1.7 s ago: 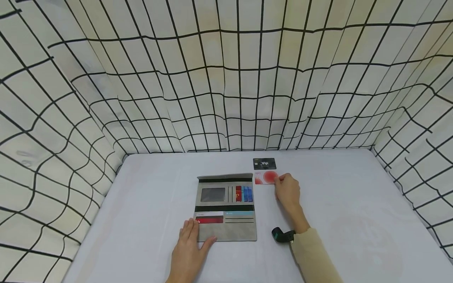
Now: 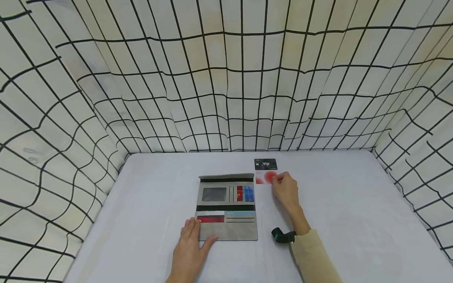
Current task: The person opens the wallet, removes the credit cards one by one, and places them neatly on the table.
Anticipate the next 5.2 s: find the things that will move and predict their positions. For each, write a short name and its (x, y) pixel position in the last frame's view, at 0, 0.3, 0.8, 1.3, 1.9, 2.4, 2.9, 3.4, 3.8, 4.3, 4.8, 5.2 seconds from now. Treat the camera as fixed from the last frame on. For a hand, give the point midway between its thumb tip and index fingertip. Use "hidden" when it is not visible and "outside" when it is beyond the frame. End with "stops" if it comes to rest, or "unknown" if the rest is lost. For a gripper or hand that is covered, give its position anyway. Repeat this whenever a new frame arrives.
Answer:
right hand: (266, 178) (261, 178) (252, 186) (246, 195) (241, 205) (240, 210) (238, 211) (237, 212) (238, 211) stops

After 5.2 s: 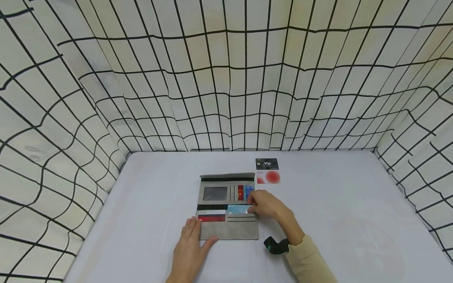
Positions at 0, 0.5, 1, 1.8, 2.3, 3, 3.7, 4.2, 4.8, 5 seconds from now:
teal VIP card: (241, 210) (241, 207) (242, 203) (256, 194) (266, 193) (271, 194) (271, 191) stops
right hand: (239, 207) (240, 205) (240, 196) (255, 190) (265, 188) (268, 189) (271, 186) (271, 187) (269, 184) (266, 182)

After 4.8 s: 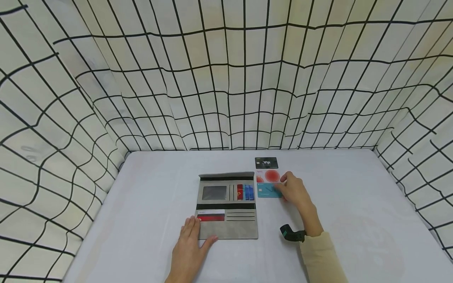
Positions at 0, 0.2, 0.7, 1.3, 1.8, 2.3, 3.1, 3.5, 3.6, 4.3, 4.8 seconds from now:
right hand: (269, 183) (265, 181) (254, 180) (239, 188) (224, 199) (216, 209) (213, 217) (212, 218) (212, 218) stops

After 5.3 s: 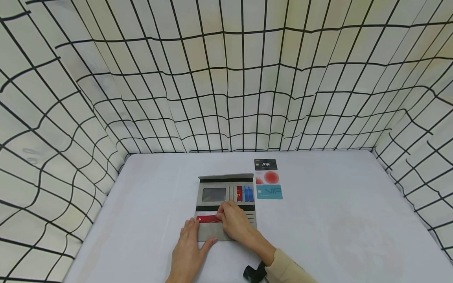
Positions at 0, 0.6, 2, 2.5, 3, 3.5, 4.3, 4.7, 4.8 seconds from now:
red VIP card: (210, 219) (210, 218) (210, 216) (211, 212) (214, 209) (227, 208) (255, 208) (268, 206) (270, 206)
right hand: (209, 215) (209, 215) (210, 211) (212, 207) (213, 209) (227, 205) (257, 204) (270, 203) (272, 203)

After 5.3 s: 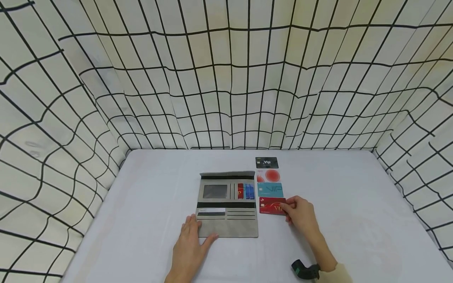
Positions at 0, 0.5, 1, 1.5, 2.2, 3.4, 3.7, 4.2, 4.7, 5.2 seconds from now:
right hand: (273, 204) (273, 204) (272, 202) (267, 199) (242, 198) (217, 209) (216, 210) stops

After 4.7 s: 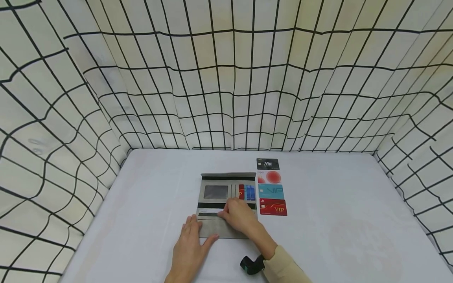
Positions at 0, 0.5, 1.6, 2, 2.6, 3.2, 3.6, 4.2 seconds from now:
right hand: (213, 214) (214, 212) (211, 212) (212, 210) (212, 209) (212, 205) stops

